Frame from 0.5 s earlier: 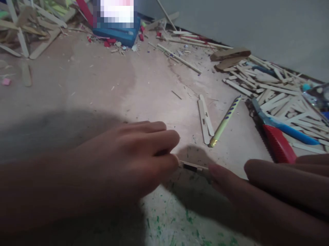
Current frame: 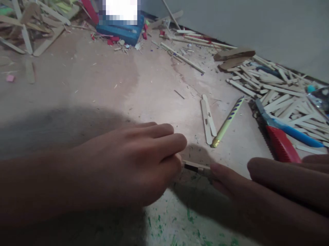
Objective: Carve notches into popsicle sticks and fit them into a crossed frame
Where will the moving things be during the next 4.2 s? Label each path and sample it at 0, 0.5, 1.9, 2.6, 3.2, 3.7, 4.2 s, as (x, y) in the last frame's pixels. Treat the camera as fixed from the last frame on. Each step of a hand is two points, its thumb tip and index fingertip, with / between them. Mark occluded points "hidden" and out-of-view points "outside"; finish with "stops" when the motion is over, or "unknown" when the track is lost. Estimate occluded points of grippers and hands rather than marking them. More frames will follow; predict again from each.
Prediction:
small carving chisel with pale handle: hidden hidden (215, 159) (218, 153) (220, 148) (222, 155) (224, 161)
wooden popsicle stick: (186, 163) (186, 163) (190, 166) (190, 166) (186, 165) (189, 163) (195, 165)
left hand: (168, 155)/(159, 173) (175, 154)/(155, 175) (177, 162)/(172, 166) (175, 163)/(173, 168) (174, 160)/(176, 162) (181, 154)/(178, 162) (189, 207)/(187, 172)

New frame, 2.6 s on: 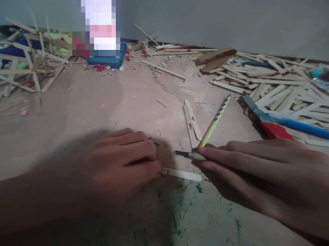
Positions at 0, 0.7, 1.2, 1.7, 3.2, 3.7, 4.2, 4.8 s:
small carving chisel with pale handle: (199, 157) (199, 152) (203, 159) (207, 165) hidden hidden (198, 157) (201, 156)
wooden popsicle stick: (171, 172) (166, 172) (168, 169) (178, 172) (178, 168) (180, 169) (178, 167) (178, 167)
left hand: (155, 171)/(155, 176) (153, 167)/(159, 169) (157, 162)/(160, 170) (169, 216)/(173, 179) (171, 228)/(183, 173) (173, 234)/(183, 178) (172, 233)/(183, 179) (170, 217)/(182, 176)
right hand: (213, 163)/(199, 153) (212, 155)/(195, 148) unknown

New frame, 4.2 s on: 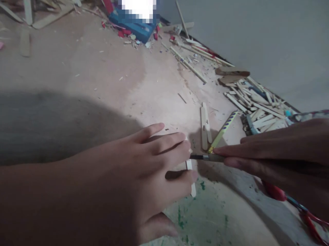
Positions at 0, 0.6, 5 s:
wooden popsicle stick: (189, 165) (189, 165) (175, 158)
left hand: (177, 225)/(194, 176) (178, 210)/(192, 173) (137, 205)/(166, 185)

